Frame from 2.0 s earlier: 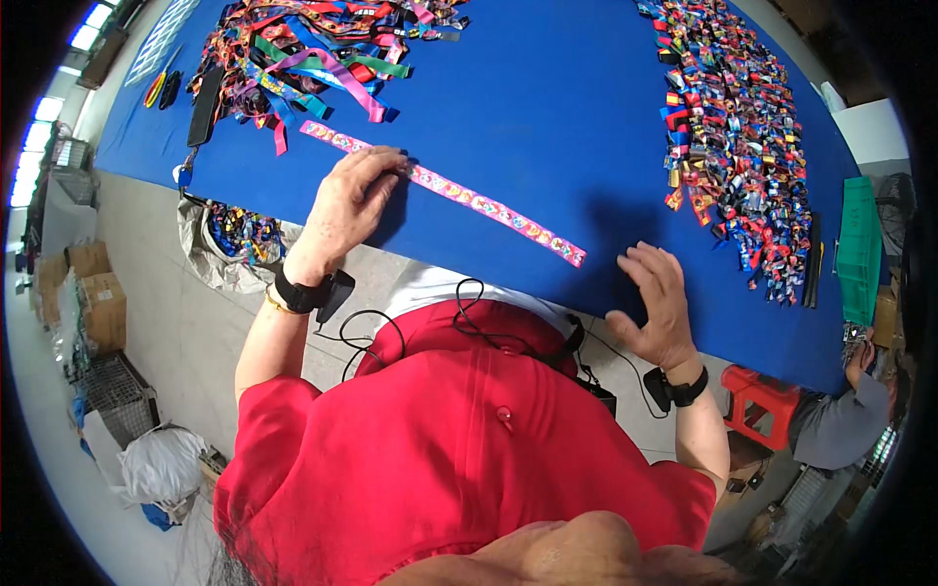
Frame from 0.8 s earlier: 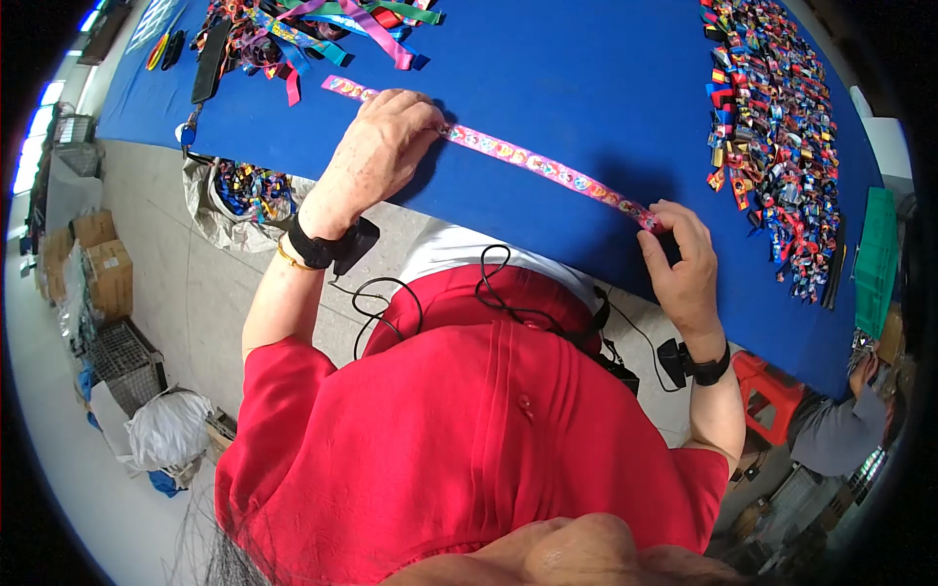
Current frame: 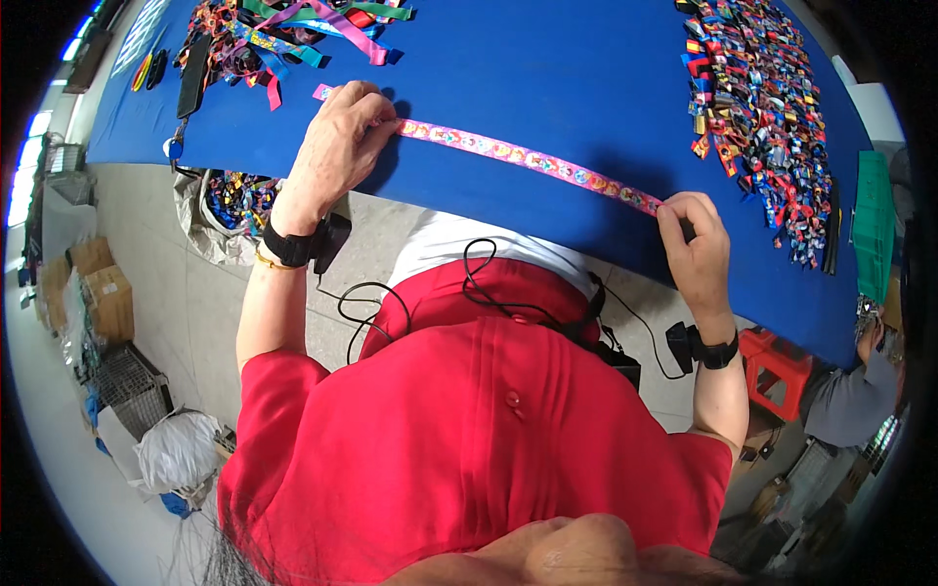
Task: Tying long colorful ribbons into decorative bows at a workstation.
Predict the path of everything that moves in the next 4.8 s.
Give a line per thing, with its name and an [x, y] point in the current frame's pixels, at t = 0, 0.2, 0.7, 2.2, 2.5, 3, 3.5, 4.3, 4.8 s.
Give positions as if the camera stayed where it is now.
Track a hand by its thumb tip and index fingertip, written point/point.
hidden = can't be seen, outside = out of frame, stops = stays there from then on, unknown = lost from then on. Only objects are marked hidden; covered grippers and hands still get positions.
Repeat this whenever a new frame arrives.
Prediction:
pink patterned ribbon: [510, 152] [520, 157] [526, 165] [485, 154] [488, 154] [490, 155] [486, 155] stops
left hand: [391, 122]/[388, 114] [392, 126]/[391, 117] [384, 132]/[384, 124] [344, 129]/[340, 125] [339, 125]/[333, 121] [337, 128]/[333, 122] [342, 137]/[341, 127] [401, 262]/[417, 244] [407, 278]/[407, 281]
right hand: [665, 210]/[672, 215] [670, 213]/[679, 217] [682, 225]/[693, 228] [639, 212]/[641, 203] [663, 220]/[664, 214] [670, 225]/[670, 218] [667, 212]/[667, 208] [610, 197]/[610, 189] [609, 197]/[609, 187]

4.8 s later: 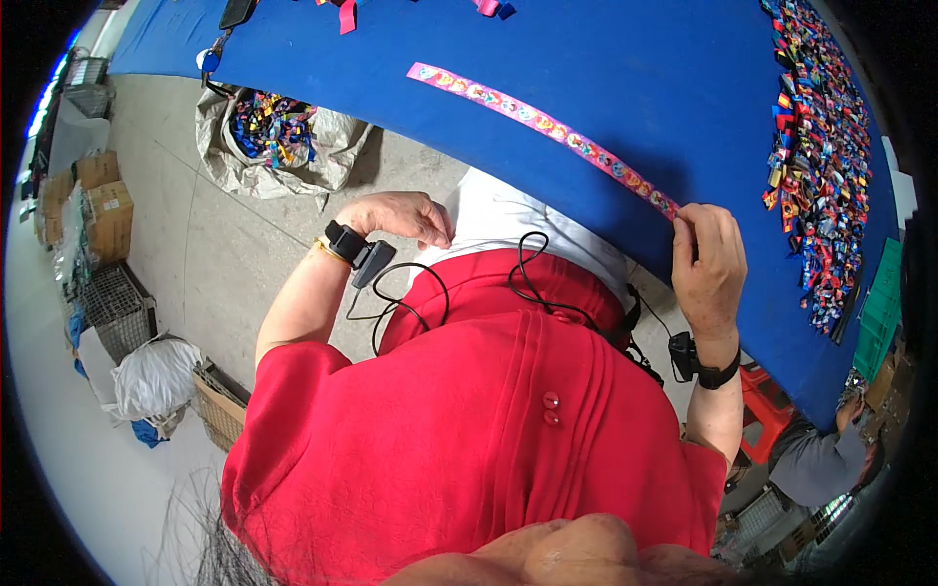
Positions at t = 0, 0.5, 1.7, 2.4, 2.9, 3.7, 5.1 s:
pink patterned ribbon: [569, 138] [567, 137] [577, 143] [602, 158] [613, 164] [613, 160] [594, 154]
left hand: [446, 246]/[443, 249] [457, 239]/[478, 228] [475, 173]/[490, 165] [481, 117]/[510, 108] [436, 91]/[456, 80] [443, 74]/[451, 69] [450, 82]/[457, 76]
right hand: [684, 222]/[689, 213] [684, 222]/[688, 213] [667, 215]/[671, 201] [697, 243]/[699, 227] [728, 261]/[731, 255] [728, 258]/[727, 249] [730, 266]/[733, 253]

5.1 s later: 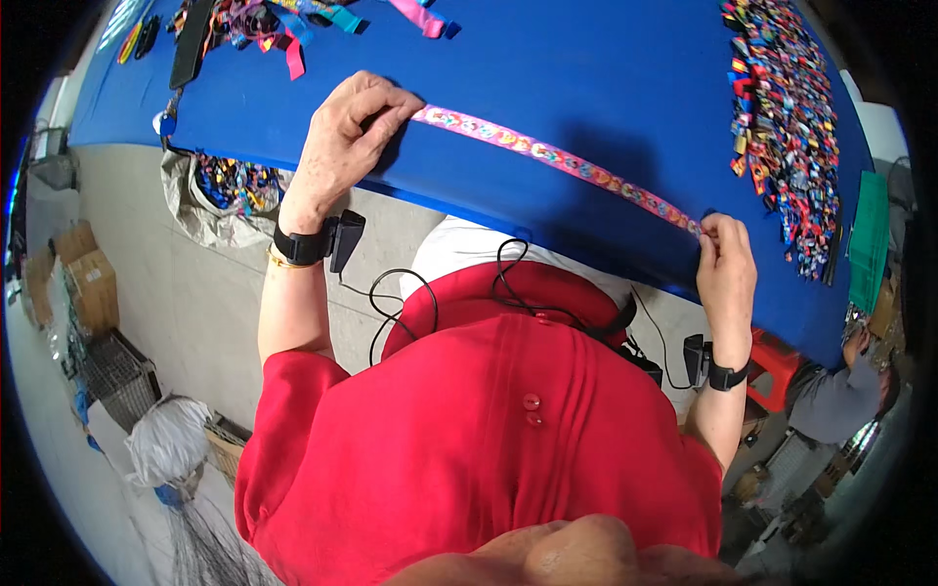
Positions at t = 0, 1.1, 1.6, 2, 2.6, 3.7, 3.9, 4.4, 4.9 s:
left hand: [408, 111]/[414, 103] [422, 108]/[418, 103] [414, 103]/[408, 99] [485, 149]/[501, 133] [394, 135]/[411, 119] [418, 127]/[421, 115] [423, 128]/[428, 116] [460, 162]/[485, 140] [383, 139]/[407, 119]
right hand: [711, 239]/[711, 227] [716, 237]/[717, 226] [707, 232]/[714, 223] [631, 193]/[634, 189] [700, 216]/[695, 208] [710, 239]/[704, 222] [716, 243]/[713, 226] [665, 212]/[664, 205] [693, 228]/[692, 222]

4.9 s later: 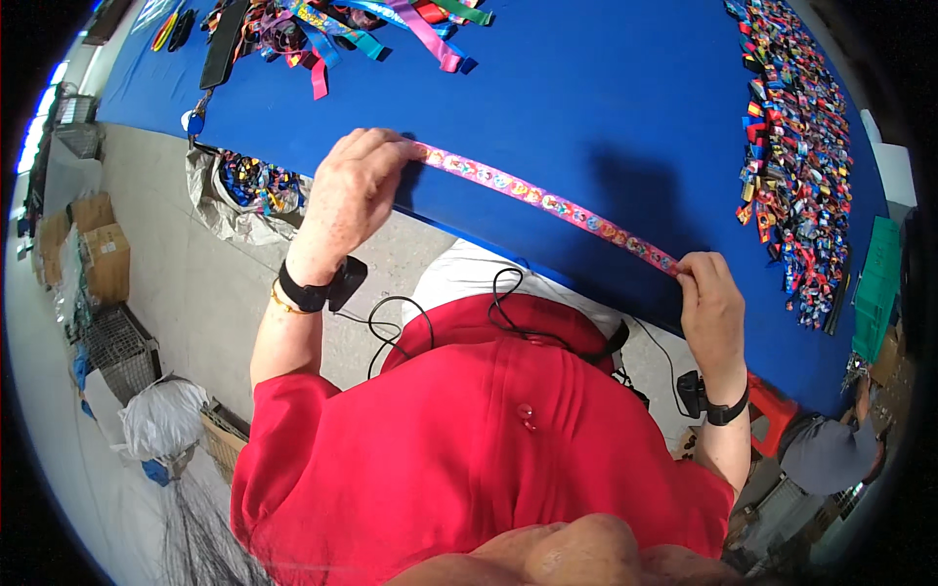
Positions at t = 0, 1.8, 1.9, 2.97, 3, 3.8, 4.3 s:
pink patterned ribbon: [548, 202] [681, 99] [677, 103] [676, 114] [676, 114] [693, 108] [673, 115]
left hand: [394, 168]/[418, 151] [674, 85]/[668, 80] [668, 89]/[662, 82] [665, 117]/[660, 117] [666, 117]/[661, 116] [669, 102]/[663, 115] [666, 113]/[659, 117]
right hand: [690, 275]/[689, 269] [688, 96]/[683, 82] [684, 100]/[678, 87] [684, 107]/[675, 97] [685, 107]/[676, 96] [708, 102]/[699, 97] [682, 106]/[683, 101]

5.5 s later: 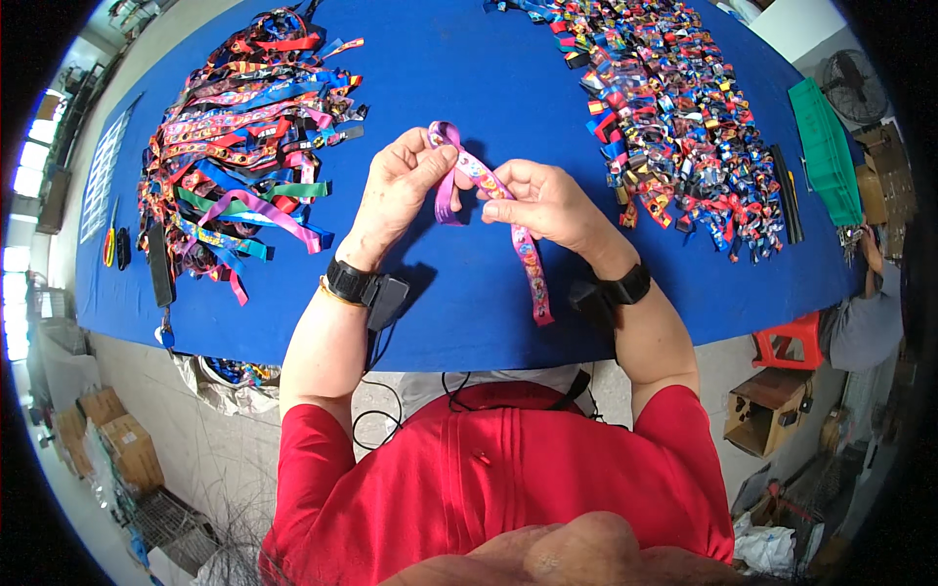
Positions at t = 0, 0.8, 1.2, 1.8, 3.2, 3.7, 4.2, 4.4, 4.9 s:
pink patterned ribbon: [469, 164] [449, 156] [459, 177] [480, 197] [481, 183] [482, 167] [473, 173] stops
left hand: [451, 149]/[457, 155] [422, 135]/[430, 135] [437, 155]/[438, 158] [467, 184]/[465, 185] [455, 165]/[468, 164] [440, 145]/[452, 144] [444, 153]/[453, 155] [445, 149]/[452, 152] [455, 155]/[462, 157]
right hand: [486, 200]/[481, 194] [500, 189]/[491, 178] [507, 172]/[493, 160] [504, 175]/[491, 166] [510, 155]/[497, 142] [524, 144]/[513, 127] [524, 150]/[523, 128] [523, 152]/[523, 129] [520, 156]/[522, 136]

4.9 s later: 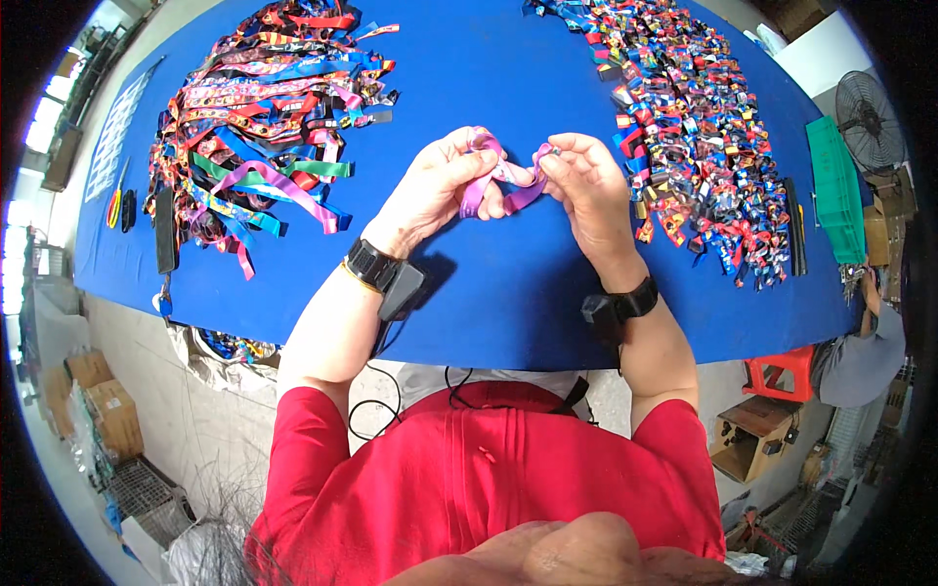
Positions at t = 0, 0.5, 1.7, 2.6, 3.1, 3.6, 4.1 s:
left hand: [490, 150]/[496, 153] [494, 154]/[502, 156] [497, 162]/[512, 157] [497, 175]/[495, 168] [508, 180]/[517, 175] [521, 186]/[517, 177] [501, 157]/[503, 161]
right hand: [553, 160]/[556, 141] [551, 161]/[547, 150] [537, 166]/[537, 152] [537, 170]/[538, 151] [527, 177]/[536, 147] [527, 181]/[531, 151] [519, 181]/[516, 172]

